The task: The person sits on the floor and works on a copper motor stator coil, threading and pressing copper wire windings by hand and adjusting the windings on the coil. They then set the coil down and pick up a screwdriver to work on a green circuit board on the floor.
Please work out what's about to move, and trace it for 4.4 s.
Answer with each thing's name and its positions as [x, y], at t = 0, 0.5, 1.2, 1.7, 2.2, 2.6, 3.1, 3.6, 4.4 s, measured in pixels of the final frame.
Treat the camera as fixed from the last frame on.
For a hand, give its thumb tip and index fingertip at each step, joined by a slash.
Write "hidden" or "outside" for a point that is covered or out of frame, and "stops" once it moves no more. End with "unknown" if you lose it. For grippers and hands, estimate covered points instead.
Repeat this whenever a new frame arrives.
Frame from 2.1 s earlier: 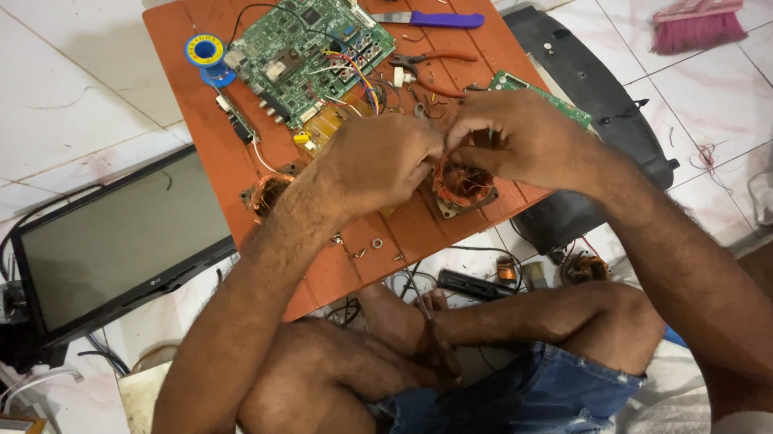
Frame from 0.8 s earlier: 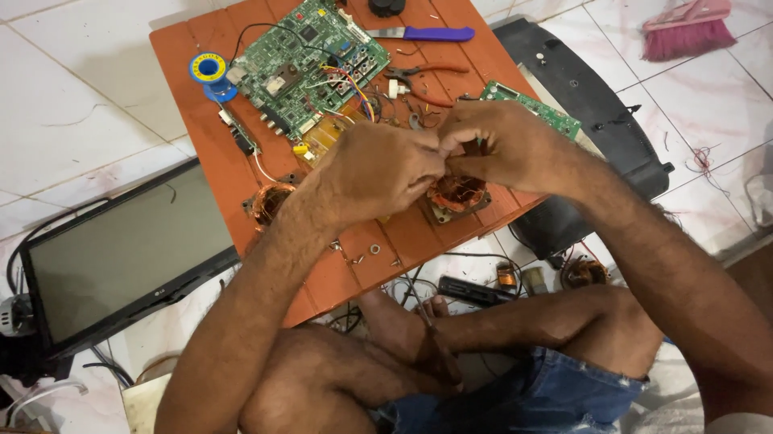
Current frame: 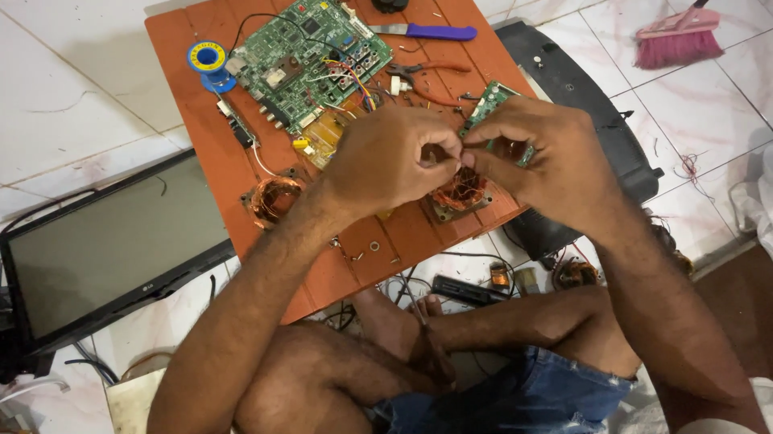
left hand: [447, 163]/[450, 162] [457, 149]/[457, 150] [438, 167]/[441, 165] [439, 163]/[435, 165] [434, 170]/[434, 170] [435, 163]/[425, 170] stops
right hand: [470, 162]/[470, 148] [471, 169]/[470, 153] [465, 152]/[468, 150] [473, 159]/[472, 155] [473, 148]/[466, 150] [473, 160]/[459, 151] [451, 165]/[448, 161] [459, 167]/[459, 154] [459, 164]/[456, 155]

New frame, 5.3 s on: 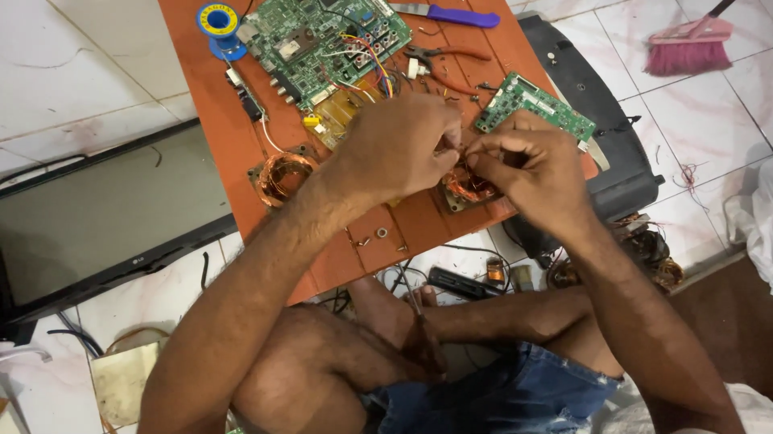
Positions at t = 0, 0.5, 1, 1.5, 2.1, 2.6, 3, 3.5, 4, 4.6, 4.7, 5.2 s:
left hand: [451, 149]/[437, 150] [445, 160]/[435, 161] [440, 169]/[424, 169] [465, 166]/[449, 171] [457, 166]/[447, 169] [456, 178]/[445, 175] [473, 172]/[461, 169] [468, 171]/[460, 167] [461, 170]/[447, 166] [455, 184]/[439, 181] [450, 187]/[438, 186] [429, 184]/[419, 184]
right hand: [474, 155]/[472, 145] [472, 160]/[470, 150] [487, 162]/[486, 150] [481, 172]/[478, 159] [478, 164]/[479, 156] [518, 265]/[510, 255] [444, 334]/[436, 309] [422, 346]/[425, 308] [434, 329]/[434, 305] [443, 297]/[437, 285] [437, 299]/[429, 288] [418, 308]/[412, 298]

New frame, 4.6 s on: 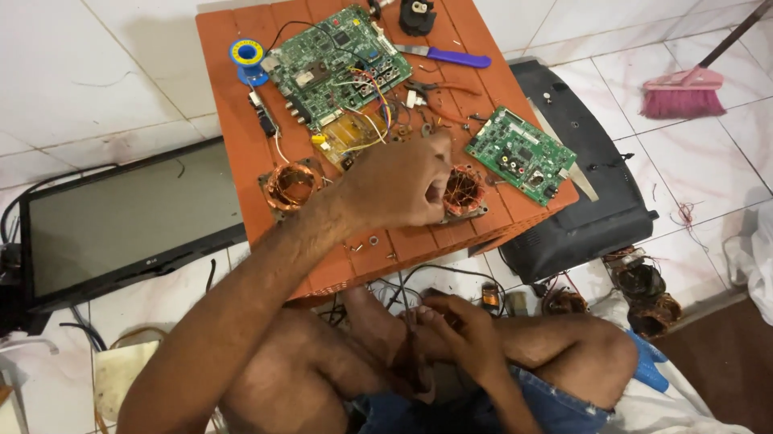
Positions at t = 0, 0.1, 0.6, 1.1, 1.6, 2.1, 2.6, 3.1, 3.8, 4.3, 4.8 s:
copper-wound motor stator: [461, 192] [461, 192] [461, 192] [461, 192] [461, 192] [461, 192] [461, 192] [448, 191] [442, 199] [456, 215] [456, 215]
left hand: [433, 206]/[419, 203] [429, 208]/[418, 207] [412, 207]/[403, 206] [421, 198]/[428, 179] [414, 219]/[431, 210] [397, 241]/[430, 213] [411, 239]/[409, 235] [407, 246]/[385, 249] [397, 238]/[403, 232] [376, 234]/[385, 222] [435, 233]/[437, 222]
right hand: [429, 317]/[424, 306] [425, 320]/[418, 309] [410, 331]/[405, 321] [408, 329]/[405, 321] [406, 331]/[403, 325] [406, 330]/[406, 323] [479, 239]/[484, 242] [444, 195]/[458, 198] [434, 205]/[444, 208] [450, 270]/[450, 268] [411, 309]/[431, 314]

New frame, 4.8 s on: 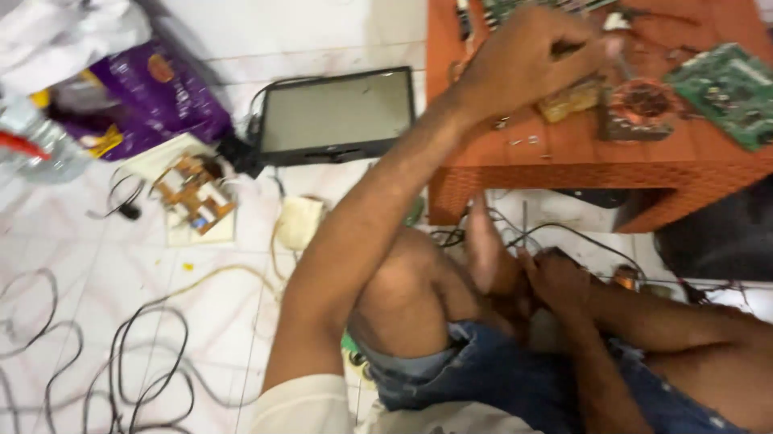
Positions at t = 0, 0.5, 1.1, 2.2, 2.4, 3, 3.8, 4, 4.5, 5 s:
copper-wound motor stator: [639, 110] [639, 110] [639, 110] [639, 110] [639, 110] [628, 96] [636, 97] stops
left hand: [615, 56]/[611, 83] [376, 188]/[363, 208] [410, 254]/[407, 264] [536, 124]/[530, 125] [557, 87]/[535, 97] [556, 58]/[556, 63] [538, 74]/[544, 73] [546, 83]/[552, 81] [555, 81]/[557, 82] [561, 76]/[565, 71]
right hand: [522, 256]/[540, 275] [491, 269]/[522, 265] [521, 285]/[530, 288] [541, 291]/[541, 296] [594, 265]/[592, 258] [581, 111]/[648, 59] [518, 289]/[526, 270] [511, 287]/[529, 298] [508, 288]/[514, 280] [616, 236]/[602, 234]

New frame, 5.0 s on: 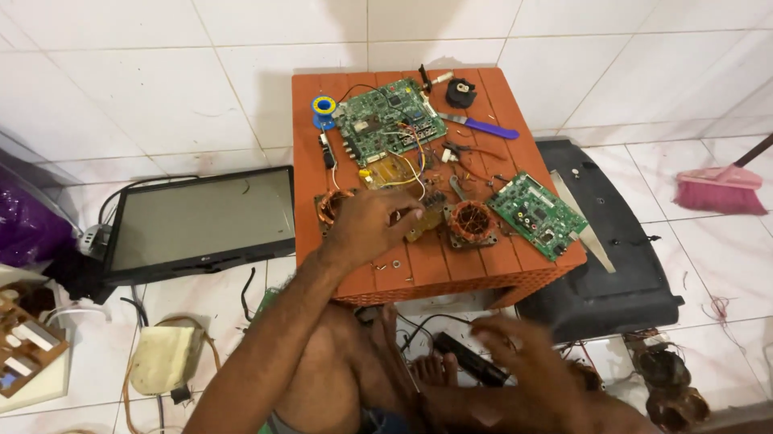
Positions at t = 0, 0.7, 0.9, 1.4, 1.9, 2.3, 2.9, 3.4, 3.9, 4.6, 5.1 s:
orange-handled cutting pliers: [466, 153] [463, 154] [489, 154] [470, 216] [440, 208] [448, 217] [435, 222] [483, 271] [502, 301] [501, 295] [490, 304]
thin black wire: hidden hidden hidden hidden hidden hidden hidden [543, 332] hidden hidden [505, 323]
left hand: [414, 215]/[417, 208] [411, 213]/[415, 212] [413, 212]/[417, 211] [492, 249]/[511, 212] [464, 219]/[463, 235] [473, 232]/[466, 246] [459, 237]/[454, 246] [499, 302]/[492, 279] [513, 323]/[502, 338] [515, 330]/[506, 320] [492, 320]/[472, 315]
right hand: [484, 338]/[474, 333] [476, 176]/[484, 181] [502, 150]/[507, 149] [496, 275]/[497, 274] [485, 318]/[484, 316] [474, 342]/[480, 343] [449, 308]/[450, 309] [554, 346]/[558, 342] [639, 389]/[636, 383] [510, 351]/[514, 352] [495, 352]/[494, 342]

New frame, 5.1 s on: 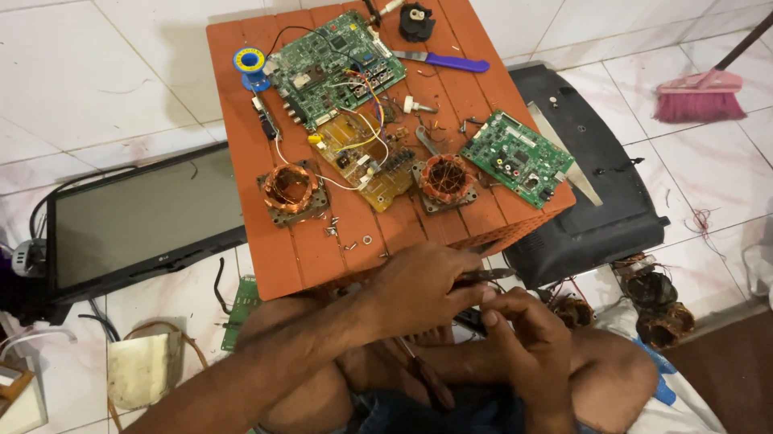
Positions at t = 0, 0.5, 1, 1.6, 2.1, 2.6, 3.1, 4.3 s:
orange-handled cutting pliers: [476, 277] [451, 244] [493, 291] [436, 291] [419, 283] stops
thin black wire: [495, 287] [479, 277] hidden hidden hidden hidden hidden hidden
left hand: [481, 293]/[458, 288] [459, 256]/[460, 246] [504, 298]/[504, 289] [412, 196]/[401, 194] [412, 193]/[413, 184] [410, 200]/[419, 194] [407, 197]/[409, 183] [418, 194]/[418, 192]
right hand: [488, 320]/[485, 310] [490, 294]/[491, 271] [468, 323]/[465, 298] [442, 294]/[450, 296] [429, 281]/[441, 287] [427, 282]/[437, 289] [459, 285]/[454, 279] [440, 294]/[442, 292]

